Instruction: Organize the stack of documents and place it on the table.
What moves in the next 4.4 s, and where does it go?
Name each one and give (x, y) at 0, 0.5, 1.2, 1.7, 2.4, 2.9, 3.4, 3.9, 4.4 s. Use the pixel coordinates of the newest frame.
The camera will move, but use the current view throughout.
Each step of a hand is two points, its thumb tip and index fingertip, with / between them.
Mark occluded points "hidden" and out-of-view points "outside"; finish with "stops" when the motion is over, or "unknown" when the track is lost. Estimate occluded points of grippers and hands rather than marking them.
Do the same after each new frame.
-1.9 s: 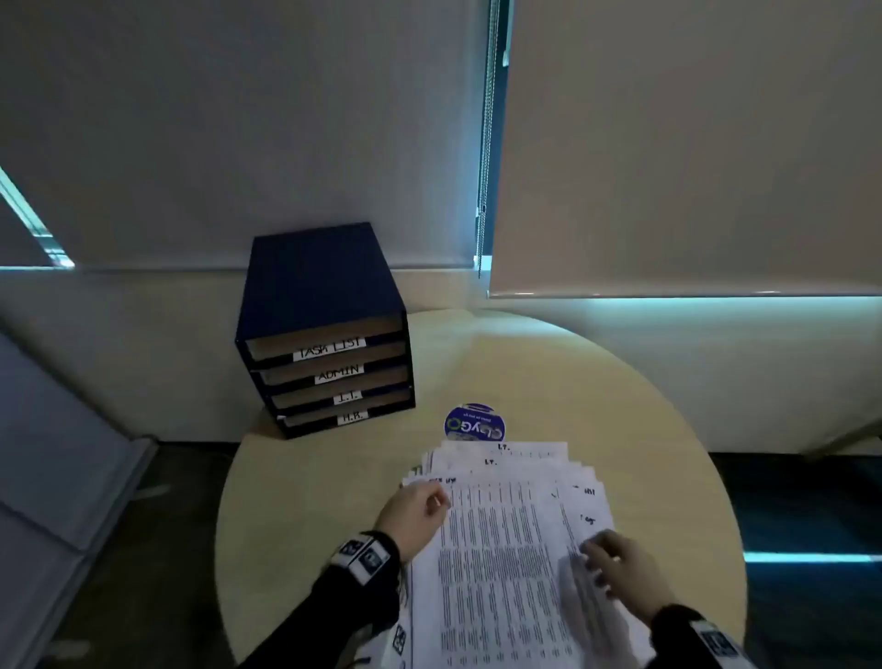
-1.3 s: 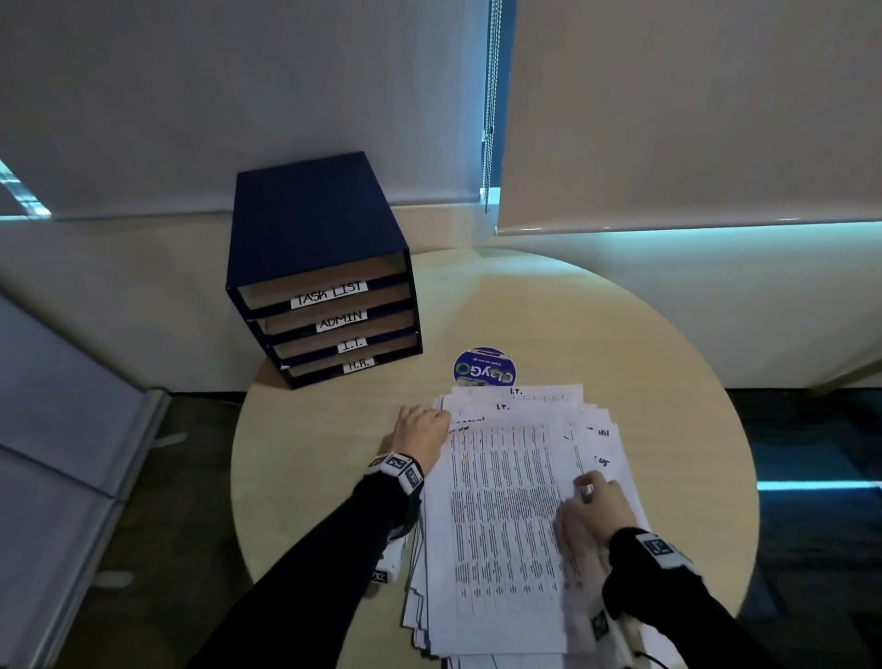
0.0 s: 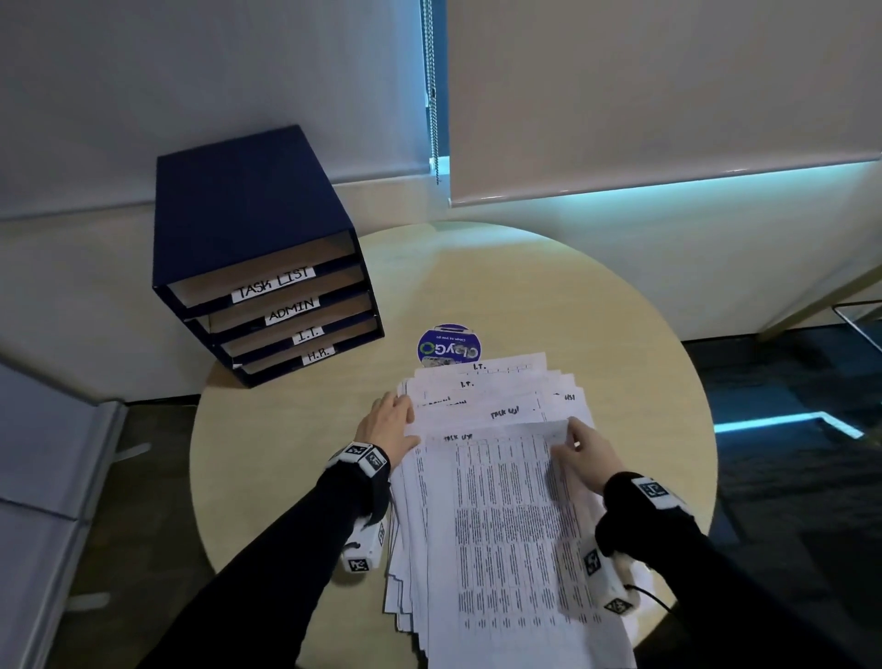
printed sheets marked Task List: (517, 541) (499, 534) (512, 539) (508, 534) (511, 540) (511, 535) (515, 536) (500, 516) (462, 507)
left hand: (417, 435)/(409, 420) (409, 442)/(407, 437) (409, 432)/(404, 424) (421, 438)/(430, 436) (427, 435)/(422, 438) (428, 413)/(432, 402) (429, 441)/(426, 436) (448, 443)/(428, 422) (410, 458)/(386, 423)
right hand: (555, 448)/(569, 450) (544, 441)/(548, 442) (545, 451)/(542, 427) (541, 443)/(550, 449) (542, 453)/(551, 451) (547, 452)/(551, 454) (548, 459)/(555, 454) (552, 431)/(557, 424) (566, 398)/(556, 391)

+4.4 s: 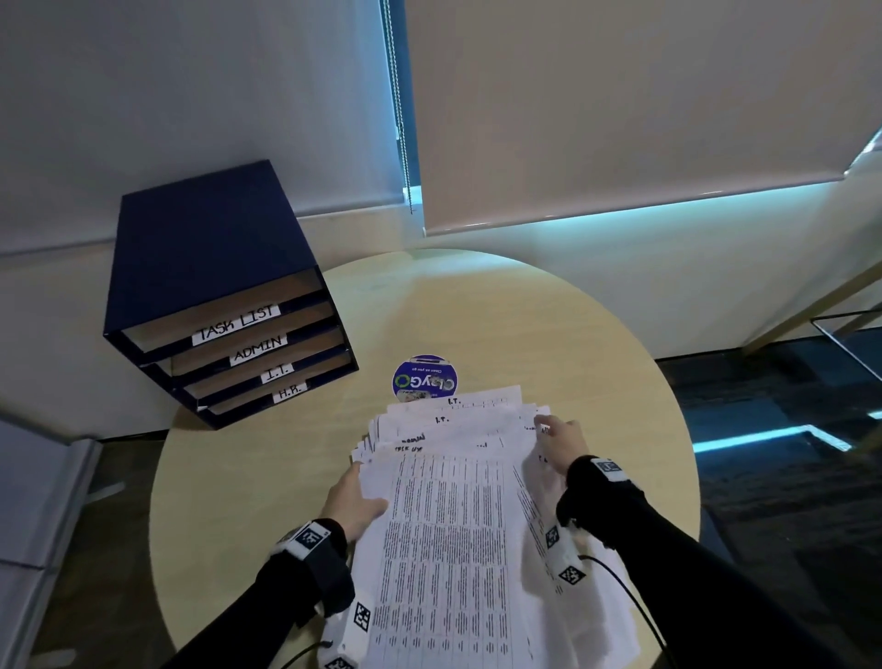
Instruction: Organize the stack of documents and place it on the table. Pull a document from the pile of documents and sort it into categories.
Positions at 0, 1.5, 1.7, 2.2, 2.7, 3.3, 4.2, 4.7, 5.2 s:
printed sheets marked Task List: (438, 552) (426, 540) (423, 539) (458, 543) (444, 546) (434, 525) (433, 404) (430, 395) (264, 542)
single printed sheet marked Task List: hidden (500, 392) (522, 323) (467, 538) (447, 546) (437, 524) (433, 404) (430, 395) (264, 542)
left hand: (382, 501)/(358, 463) (365, 489)/(358, 433) (368, 483)/(374, 482) (381, 448)/(399, 475) (384, 467)/(380, 470) (382, 472)/(358, 415) (373, 430)/(355, 408) (364, 451)/(348, 436) (191, 603)/(184, 608)
right hand: (543, 430)/(533, 422) (560, 361)/(551, 370) (636, 272)/(629, 261) (521, 452)/(516, 450) (519, 473)/(530, 489) (489, 464)/(517, 435) (482, 422)/(494, 404) (475, 435)/(478, 419) (506, 497)/(511, 476)

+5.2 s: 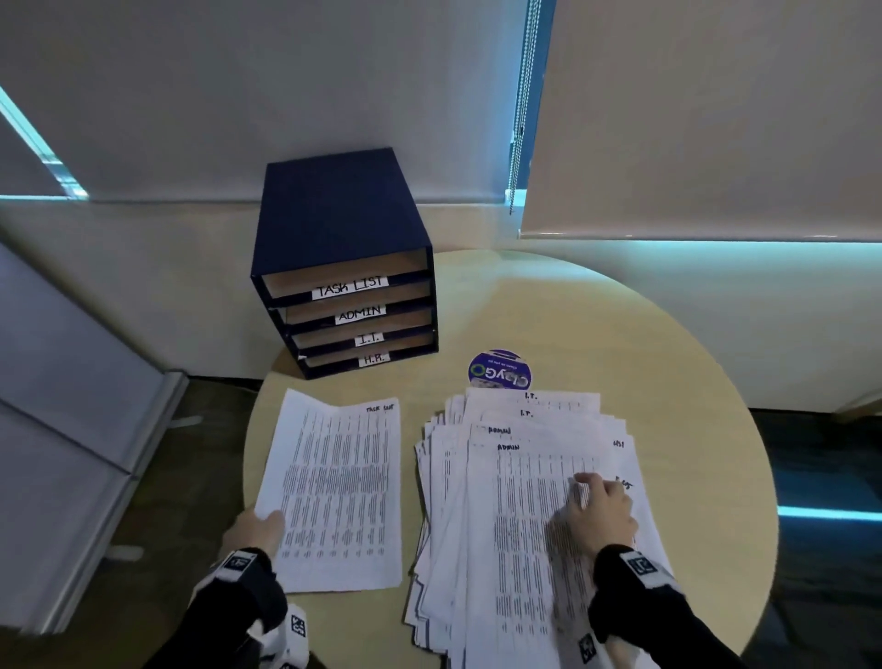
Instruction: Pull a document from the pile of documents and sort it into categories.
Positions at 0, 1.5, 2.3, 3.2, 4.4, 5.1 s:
printed sheets marked Admin: (540, 549) (533, 575) (556, 576) (557, 583) (550, 591) (550, 577)
left hand: (273, 522)/(264, 526) (469, 481)/(477, 464) (487, 458)/(498, 461) (495, 425)/(510, 408) (521, 470)/(520, 469) (518, 476)/(515, 473)
right hand: (570, 497)/(577, 480) (567, 506)/(590, 510) (604, 515)/(615, 523) (613, 531)/(619, 523) (614, 522)/(609, 519) (615, 522)/(608, 527)

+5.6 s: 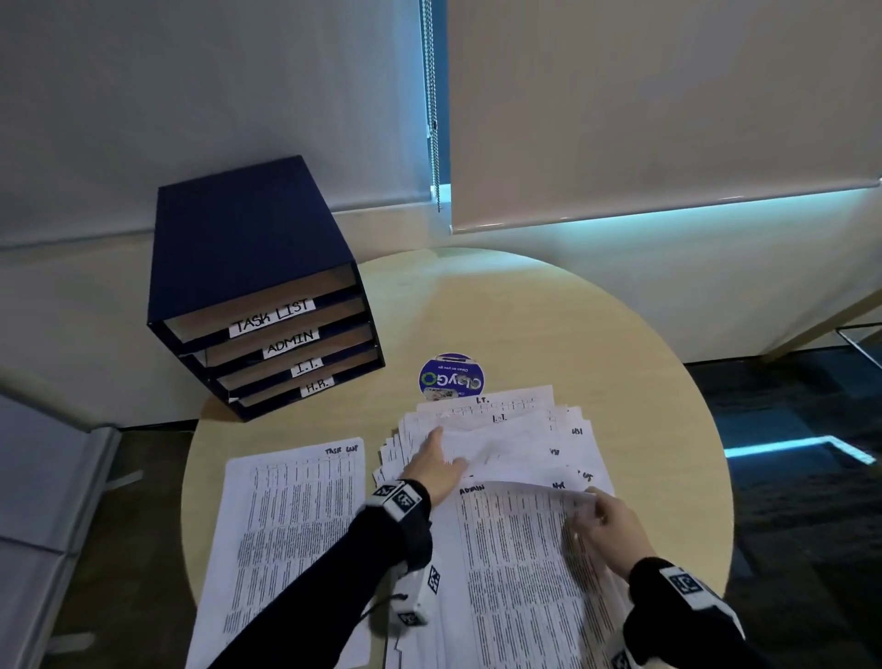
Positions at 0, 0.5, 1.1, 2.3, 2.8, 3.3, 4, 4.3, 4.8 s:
printed sheets marked Admin: (526, 577) (526, 565) (526, 576) (519, 574) (506, 586) (497, 571) (482, 584) (486, 600) (490, 604)
left hand: (463, 458)/(443, 422) (438, 500)/(440, 487) (449, 497)/(443, 496) (432, 477)/(424, 462) (439, 512)/(441, 516) (434, 497)/(433, 472) (396, 460)/(394, 457) (403, 471)/(397, 465) (380, 516)/(365, 499)
right hand: (574, 521)/(580, 523) (574, 515)/(585, 524) (573, 518)/(580, 525) (568, 514)/(568, 518) (544, 523)/(541, 506) (522, 498)/(532, 489) (507, 501)/(505, 501) (509, 528)/(510, 525) (520, 530)/(524, 522)

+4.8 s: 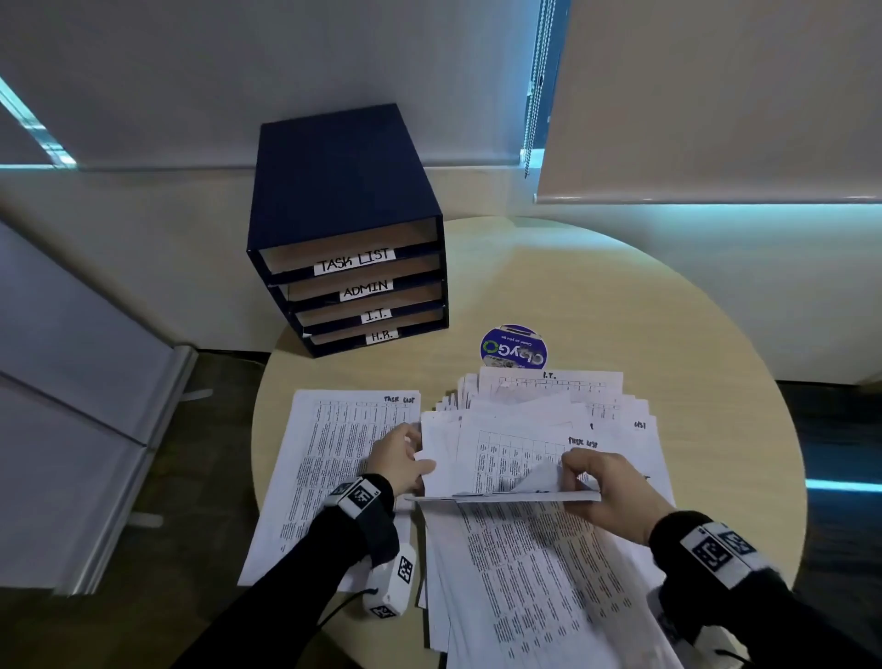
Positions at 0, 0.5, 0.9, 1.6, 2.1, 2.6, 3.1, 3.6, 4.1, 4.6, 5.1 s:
printed sheets marked Admin: (531, 568) (579, 415) (594, 384) (549, 291) (508, 290) (519, 300) stops
printed sheet marked H.R.: hidden (536, 535) (536, 535) (536, 535) (536, 535) (536, 535) (538, 579) (539, 591) (543, 586) (541, 598) (538, 593)
left hand: (430, 466)/(418, 448) (497, 361)/(480, 344) (488, 411)/(486, 397) (450, 403)/(452, 396) (482, 451)/(482, 437) (502, 452)/(496, 454) (500, 472)/(490, 479) (485, 451)/(478, 457) (501, 465)/(510, 474) (503, 465)/(499, 453) (529, 477)/(523, 482)
right hand: (573, 506)/(579, 499) (648, 374)/(640, 355) (582, 432)/(592, 414) (590, 354)/(588, 355) (566, 335)/(566, 332) (613, 504)/(620, 489) (602, 493)/(625, 505) (611, 517)/(617, 517) (611, 513)/(617, 514) (605, 524)/(594, 521) (605, 514)/(609, 497)

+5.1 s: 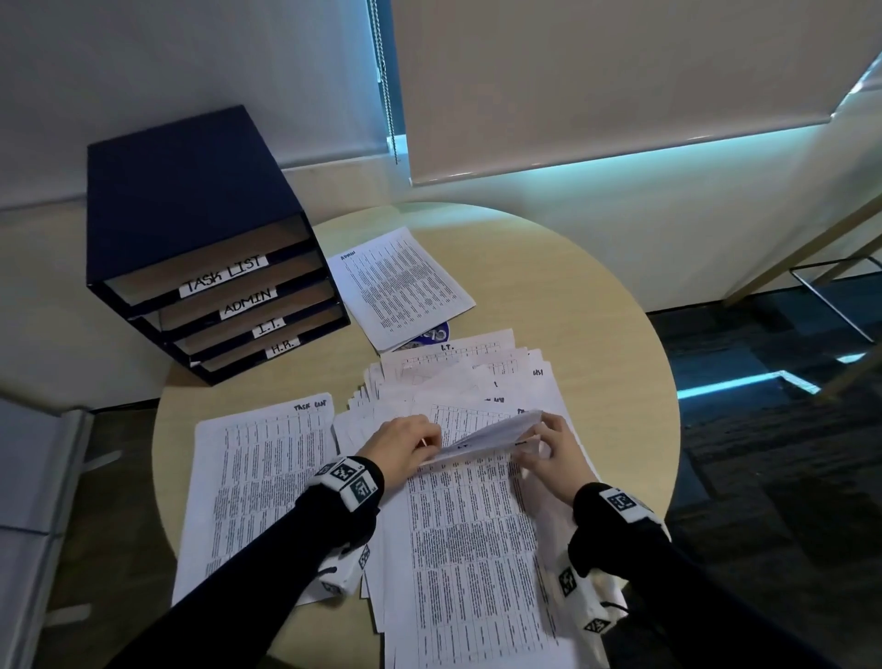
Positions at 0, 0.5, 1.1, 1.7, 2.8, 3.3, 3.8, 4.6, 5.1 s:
printed sheet marked H.R.: (471, 549) (472, 532) (467, 527) (468, 526) (463, 520) (435, 464) (439, 472) (496, 486) (480, 502)
printed sheet marked H.R.: hidden hidden (470, 394) hidden (428, 331) (421, 315) (366, 263) (366, 360) (371, 370)
left hand: (441, 445)/(437, 452) (446, 393)/(446, 377) (458, 386)/(461, 408) (445, 417)/(446, 417) (384, 301)/(384, 306) (392, 291)/(389, 297) (290, 201)/(296, 200) (363, 388)/(366, 386) (391, 414)/(387, 412)
right hand: (516, 460)/(515, 444) (506, 447)/(511, 450) (503, 445)/(505, 439) (508, 450)/(511, 448) (512, 431)/(509, 426) (427, 364)/(438, 357) (444, 382)/(452, 386) (518, 387)/(512, 383) (486, 411)/(492, 413)

